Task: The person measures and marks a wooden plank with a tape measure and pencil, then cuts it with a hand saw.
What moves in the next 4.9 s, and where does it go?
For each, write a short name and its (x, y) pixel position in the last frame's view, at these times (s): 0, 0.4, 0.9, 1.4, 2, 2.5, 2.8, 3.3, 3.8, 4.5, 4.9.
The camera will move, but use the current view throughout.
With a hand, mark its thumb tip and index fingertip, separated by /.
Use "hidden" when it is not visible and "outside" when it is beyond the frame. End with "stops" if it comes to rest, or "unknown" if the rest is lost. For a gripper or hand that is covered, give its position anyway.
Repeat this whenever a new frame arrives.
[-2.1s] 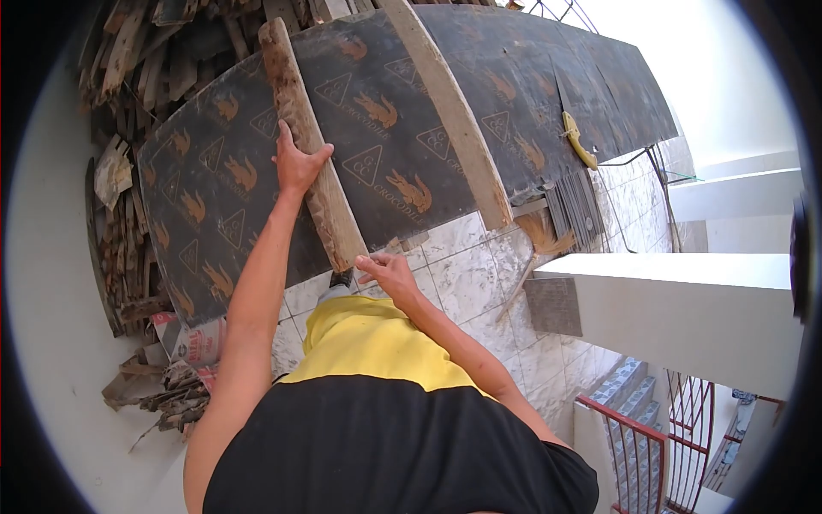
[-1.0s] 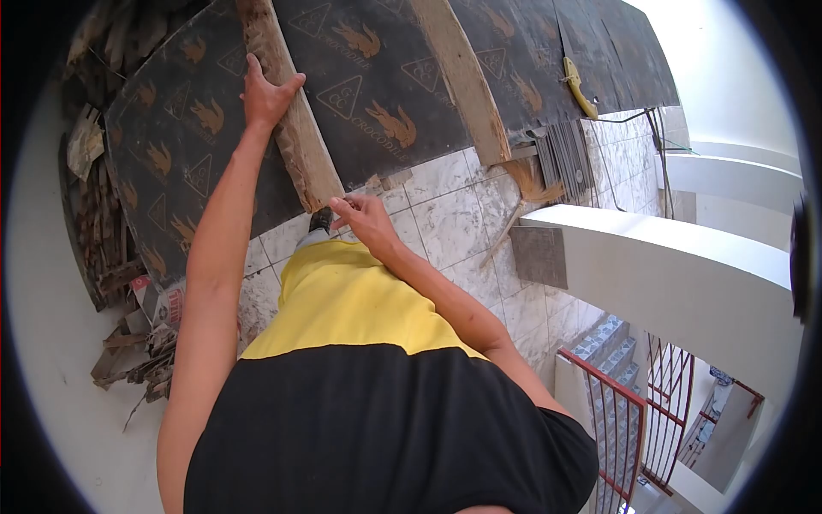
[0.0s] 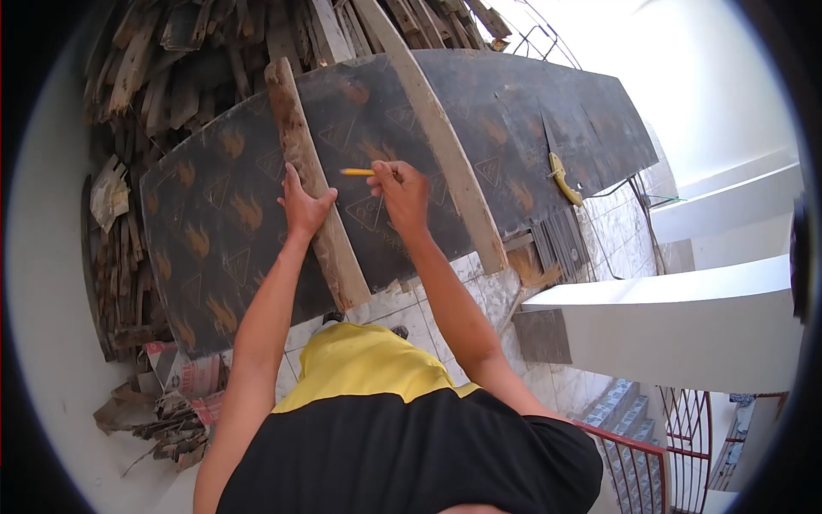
short weathered wooden plank: (315, 186) (311, 178) (306, 172) (312, 188) (316, 195) (305, 174) (305, 171) (319, 208) (310, 188) (293, 151) (295, 145)
yellow pencil: (362, 172) (320, 100) (297, 80) (317, 144) (387, 257) (302, 79) (309, 101) (326, 157) (357, 246) (262, 46) hidden
left hand: (334, 192)/(288, 163) (330, 188)/(298, 160) (321, 182)/(299, 161) (323, 182)/(299, 159) (323, 181)/(298, 157) (321, 184)/(298, 162) (323, 182)/(299, 159) (325, 180)/(301, 157) (322, 181)/(306, 159) (316, 179)/(305, 163) (315, 179)/(304, 162)
right hand: (377, 163)/(374, 169) (325, 102)/(327, 99) (299, 83)/(300, 86) (323, 149)/(325, 148) (399, 268)/(393, 262) (306, 79)/(305, 78) (302, 90)/(305, 89) (403, 347)/(406, 348) (359, 242)/(360, 244) (250, 35)/(261, 37) (259, 102)/(268, 94)

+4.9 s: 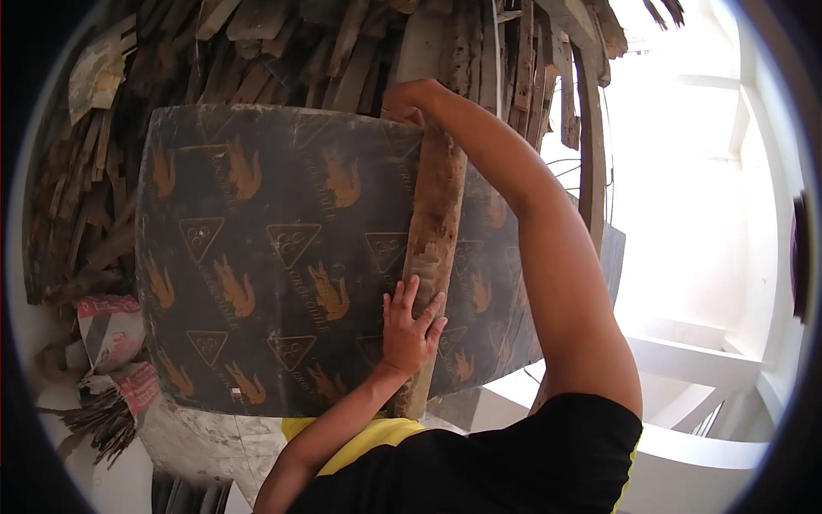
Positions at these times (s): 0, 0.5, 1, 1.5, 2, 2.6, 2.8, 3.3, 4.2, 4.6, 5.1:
short weathered wooden plank: (432, 254) hidden hidden hidden (431, 261) (434, 310) (416, 344) (417, 447) (450, 388) (482, 347) (502, 363)
yellow pencil: hidden hidden hidden hidden (405, 84) (550, 430) (580, 511) outside hidden hidden hidden
hand saw with yellow handle: (562, 325) (562, 325) (562, 325) (562, 325) (562, 325) (562, 325) (562, 325) (562, 325) (562, 325) (558, 324) (550, 310)
right hand: (387, 120)/(398, 114) (407, 131)/(415, 123) (417, 129)/(422, 121) (425, 124)/(424, 122) (385, 87)/(398, 92) (546, 441)/(549, 433) (575, 512)/(582, 507) outside (584, 441)/(580, 437) (552, 359)/(556, 354) (545, 342)/(556, 336)

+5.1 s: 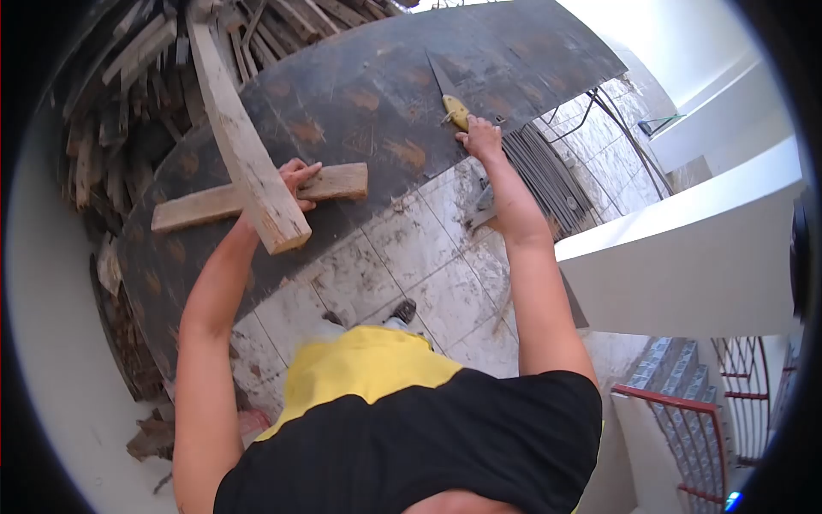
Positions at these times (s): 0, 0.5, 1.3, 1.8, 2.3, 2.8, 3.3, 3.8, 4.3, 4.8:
short weathered wooden plank: (238, 199) (247, 219) (242, 250) (251, 307) (224, 400) (84, 354) (159, 287) (197, 311) (103, 285) (73, 302)
hand saw with yellow handle: (453, 107) (476, 214) (411, 335) (477, 363) (444, 350) (412, 321) (378, 252) (376, 251) (348, 235) (355, 249)
left hand: (313, 205)/(319, 166) (325, 219)/(340, 198) (332, 251)/(323, 219) (287, 313)/(282, 296) (247, 396)/(215, 406) unknown
right hand: (459, 136)/(472, 120) (441, 272)/(454, 248) (404, 378)/(404, 393) (461, 396)/(460, 395) (437, 392)/(437, 393) (413, 370)/(408, 373) (363, 307)/(367, 283) (357, 290)/(361, 273) (329, 275)/(331, 260) (337, 289)/(341, 272)

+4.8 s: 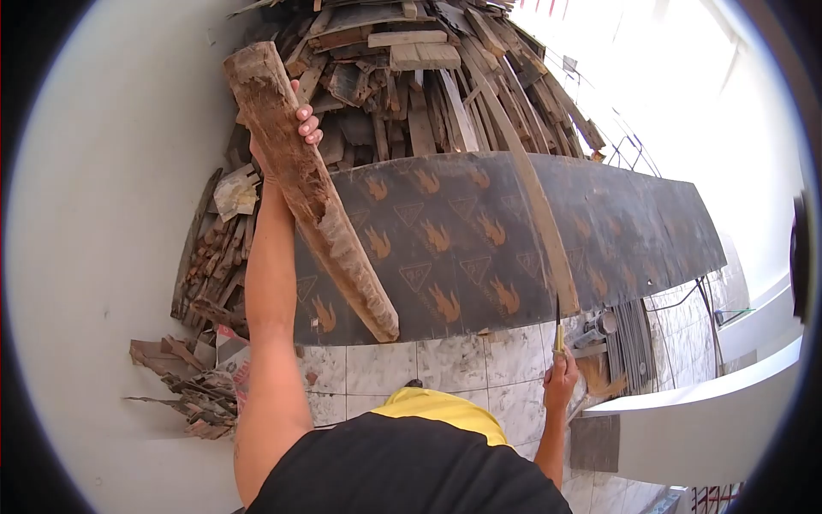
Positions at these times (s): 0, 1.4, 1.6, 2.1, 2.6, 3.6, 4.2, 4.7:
short weathered wooden plank: (312, 199) (338, 170) (335, 191) (356, 241) (319, 250) (542, 226) (543, 199) (433, 287)
hand saw with yellow handle: (559, 334) (552, 285) (546, 276) (542, 284) stops
left hand: (256, 114)/(300, 81) (253, 154)/(269, 111) (244, 177)/(260, 135) (236, 193)/(233, 197) (230, 221)/(229, 216) (497, 168)/(529, 112) (547, 108)/(550, 73) (474, 293)/(490, 276)
right hand: (561, 355)/(560, 345) (544, 306)/(558, 294) (532, 295)/(544, 281) (490, 294)/(499, 279) (471, 259)/(470, 257) (587, 163)/(578, 124) (687, 199)/(683, 187) (537, 316)/(549, 302)

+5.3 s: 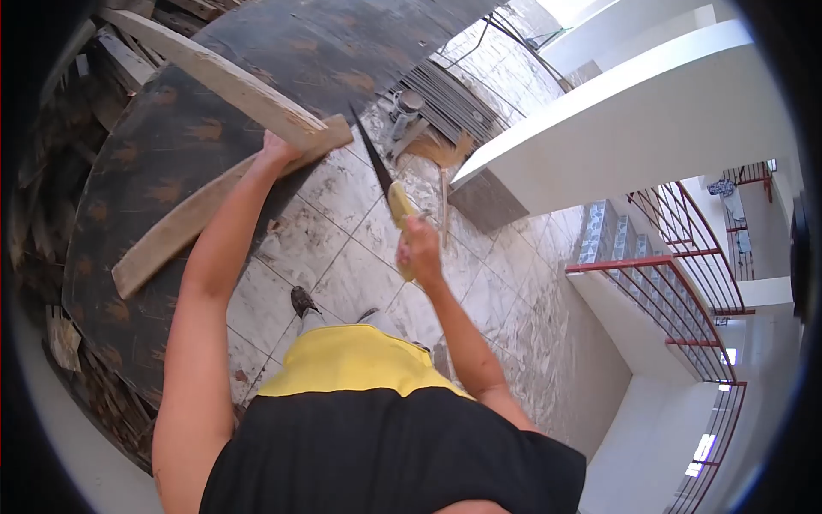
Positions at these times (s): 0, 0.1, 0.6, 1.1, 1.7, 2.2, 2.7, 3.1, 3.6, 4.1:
short weathered wooden plank: (216, 199) (220, 198) (227, 198) (224, 198) (225, 195) (225, 195) (230, 188) (226, 195) stops
hand saw with yellow handle: (393, 193) (383, 205) (375, 225) (363, 198) (368, 206) (371, 211) (353, 183) (343, 160) (340, 158) (339, 154)
left hand: (321, 137)/(318, 124) (321, 127)/(310, 126) (323, 129)/(311, 129) (318, 132)/(306, 130) (315, 164)/(303, 128) (314, 162)/(304, 138) (316, 178)/(312, 138) (310, 159)/(301, 127) (314, 167)/(299, 134) (321, 162)/(309, 122)
right hand: (407, 220)/(398, 224) (397, 231)/(388, 223) (396, 254)/(388, 240) (383, 220)/(374, 227) (389, 232)/(384, 224) (391, 237)/(385, 226) (370, 209)/(364, 210) (362, 183)/(356, 182) (356, 182)/(352, 178) (355, 185)/(353, 170)

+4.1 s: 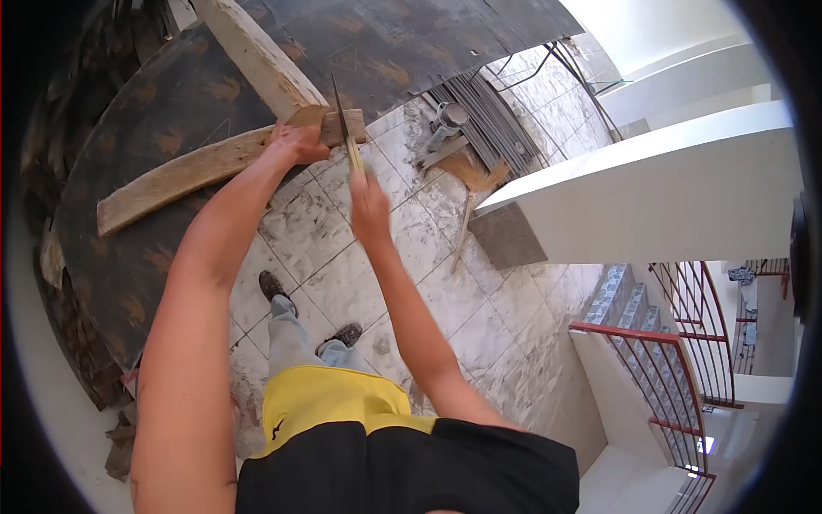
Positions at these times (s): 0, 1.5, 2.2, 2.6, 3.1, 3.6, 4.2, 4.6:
short weathered wooden plank: (224, 161) (222, 159) (218, 152) (220, 152) (216, 153) (217, 150) (215, 151) (172, 224)
hand saw with yellow handle: (351, 144) (346, 123) (355, 185) (352, 215) (360, 242) (343, 181) (343, 147) (278, 222)
left hand: (327, 147)/(327, 101) (323, 154)/(320, 115) (313, 143)/(317, 110) (318, 148)/(321, 103) (314, 133)/(317, 110) (316, 126)/(315, 110) (319, 137)/(318, 111) (246, 188)/(241, 150)
right hand: (355, 180)/(359, 164) (352, 151)/(349, 154) (365, 215)/(363, 212) (355, 254)/(361, 238) (364, 278)/(367, 260) (339, 213)/(350, 198) (352, 178)/(346, 174) (288, 254)/(293, 235)

